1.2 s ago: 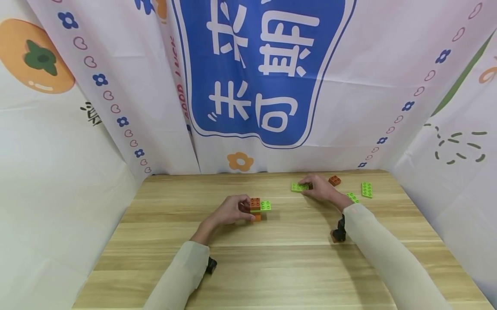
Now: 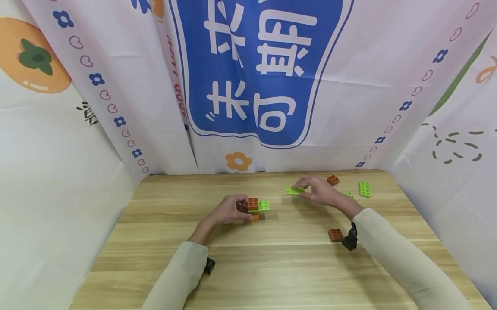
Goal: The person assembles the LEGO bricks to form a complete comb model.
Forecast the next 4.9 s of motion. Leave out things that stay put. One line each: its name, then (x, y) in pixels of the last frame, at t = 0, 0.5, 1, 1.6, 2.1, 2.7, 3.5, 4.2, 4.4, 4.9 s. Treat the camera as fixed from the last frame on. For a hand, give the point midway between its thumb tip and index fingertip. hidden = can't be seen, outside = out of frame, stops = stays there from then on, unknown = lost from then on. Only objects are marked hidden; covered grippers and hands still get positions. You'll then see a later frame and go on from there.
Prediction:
lime green 2x4 LEGO plate: (294, 190) (287, 193) (279, 196) (269, 198) (261, 199) stops
right hand: (288, 192) (280, 195) (272, 198) (262, 199) (255, 201) (251, 202) (251, 202) stops

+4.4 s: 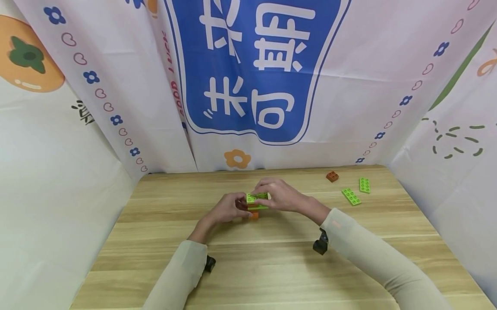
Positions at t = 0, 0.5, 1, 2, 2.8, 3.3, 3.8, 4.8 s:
right hand: (246, 200) (246, 200) (246, 199) (249, 198) (273, 196) (291, 204) (305, 214) (323, 232)

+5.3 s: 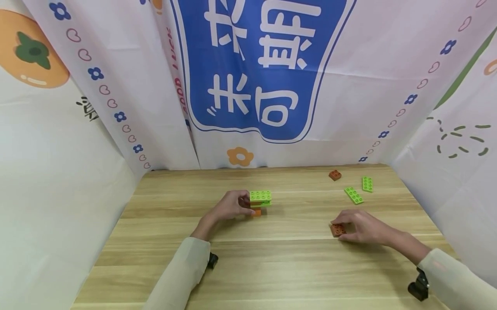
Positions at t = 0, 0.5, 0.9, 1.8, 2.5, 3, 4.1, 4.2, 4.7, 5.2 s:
dark orange 2x2 LEGO brick: (338, 229) (335, 229) (331, 224) (314, 212) (298, 205) (290, 199) (270, 193) (269, 192) (260, 191) (256, 192)
right hand: (327, 231) (325, 229) (321, 225) (304, 213) (289, 206) (280, 200) (261, 194) (259, 194) (250, 192) (246, 193)

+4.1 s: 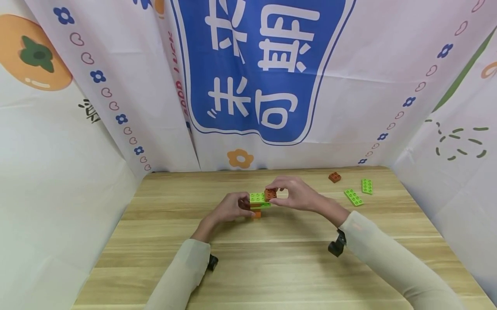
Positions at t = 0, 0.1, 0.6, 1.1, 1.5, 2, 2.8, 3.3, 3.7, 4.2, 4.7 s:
dark orange 2x2 LEGO brick: (270, 195) (269, 194) (260, 192) (256, 193) stops
right hand: (261, 196) (259, 195) (250, 194) (246, 195) (246, 195) (245, 195) (245, 196) (245, 196) (245, 196) (244, 195) (249, 194)

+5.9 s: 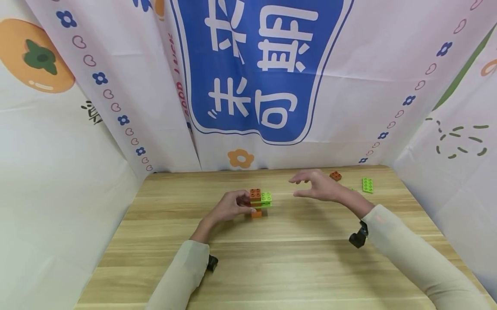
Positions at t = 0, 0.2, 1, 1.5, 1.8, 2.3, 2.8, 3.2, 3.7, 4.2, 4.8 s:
right hand: (284, 189) (291, 190) (315, 192) (327, 193) (334, 193) (342, 196) (343, 197) (343, 196) (342, 196) (339, 197) (334, 199)

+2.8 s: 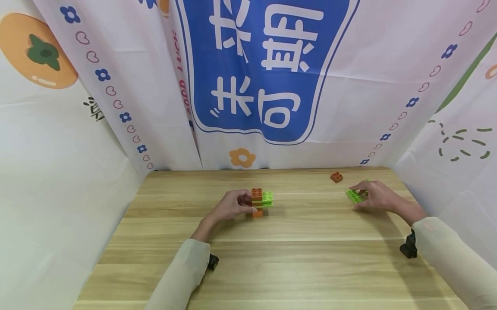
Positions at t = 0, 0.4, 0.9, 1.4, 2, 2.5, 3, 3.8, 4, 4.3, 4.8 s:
lime green 2x4 LEGO plate: (356, 197) (355, 197) (353, 196) (350, 198) (347, 200) (338, 200) (331, 197) (317, 194) (314, 194) (307, 192) (296, 191)
right hand: (344, 198) (344, 197) (343, 197) (340, 197) (336, 200) (328, 198) (320, 197) (307, 195) (303, 194) (298, 194) (286, 193)

